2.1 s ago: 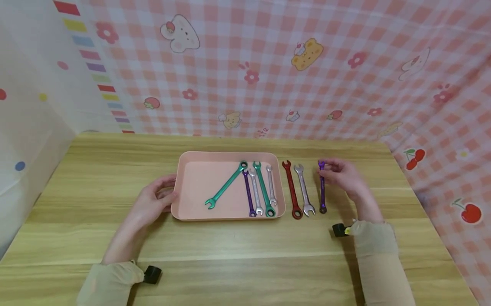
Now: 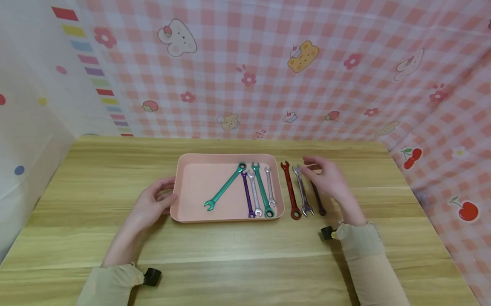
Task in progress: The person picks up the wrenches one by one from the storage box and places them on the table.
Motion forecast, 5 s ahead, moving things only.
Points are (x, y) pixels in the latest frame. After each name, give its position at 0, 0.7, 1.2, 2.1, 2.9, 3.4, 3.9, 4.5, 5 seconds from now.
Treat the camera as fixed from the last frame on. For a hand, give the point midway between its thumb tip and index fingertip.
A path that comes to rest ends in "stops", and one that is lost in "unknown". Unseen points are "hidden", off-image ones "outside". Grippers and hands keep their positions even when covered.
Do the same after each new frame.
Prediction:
green ratchet wrench: (226, 186) (226, 186) (225, 187) (212, 192) (200, 191) (194, 191) (191, 191) stops
right hand: (299, 163) (253, 154) (239, 159) (219, 168) (206, 166) (202, 164) (192, 170) (188, 169) (185, 171)

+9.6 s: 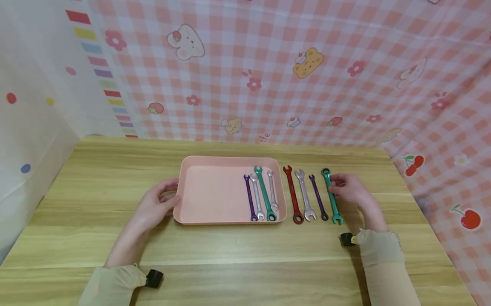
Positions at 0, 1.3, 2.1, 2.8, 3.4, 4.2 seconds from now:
small purple wrench: (250, 197) (250, 197) (250, 197) (248, 198) (241, 195) (240, 194)
right hand: (323, 183) (311, 168) (250, 176) (239, 179) (226, 178) (220, 183)

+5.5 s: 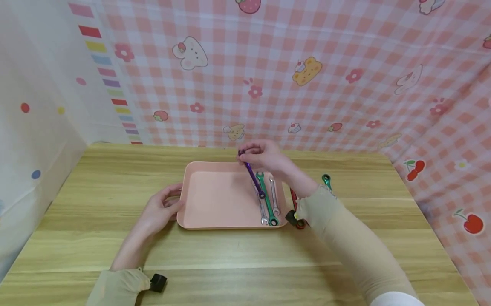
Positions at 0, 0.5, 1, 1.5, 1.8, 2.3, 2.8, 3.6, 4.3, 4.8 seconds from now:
small purple wrench: (252, 175) (295, 180) (333, 187) (351, 194) (352, 200) (348, 204) (347, 206) stops
right hand: (239, 156) (289, 154) (328, 161) (343, 169) (339, 177) (337, 182) (334, 186) (332, 182) (319, 176) (296, 172)

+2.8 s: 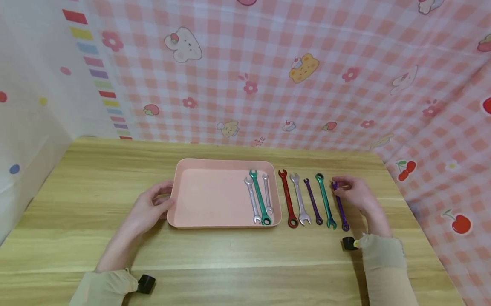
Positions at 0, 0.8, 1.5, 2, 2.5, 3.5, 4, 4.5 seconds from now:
right hand: (328, 185) (325, 181) (313, 175) (290, 171) (267, 172) (241, 174) (237, 178) (233, 182)

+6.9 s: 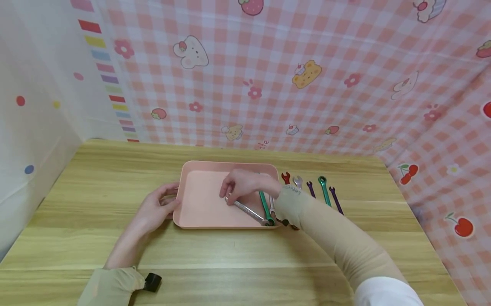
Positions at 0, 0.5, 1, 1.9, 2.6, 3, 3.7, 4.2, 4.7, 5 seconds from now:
silver open-end wrench: (247, 210) (246, 200) (271, 178) (348, 198) (353, 209) (353, 208) (353, 208) (349, 204) stops
right hand: (224, 198) (227, 183) (260, 156) (333, 172) (336, 183) (335, 185) (335, 186) (331, 181) (288, 168) (262, 168)

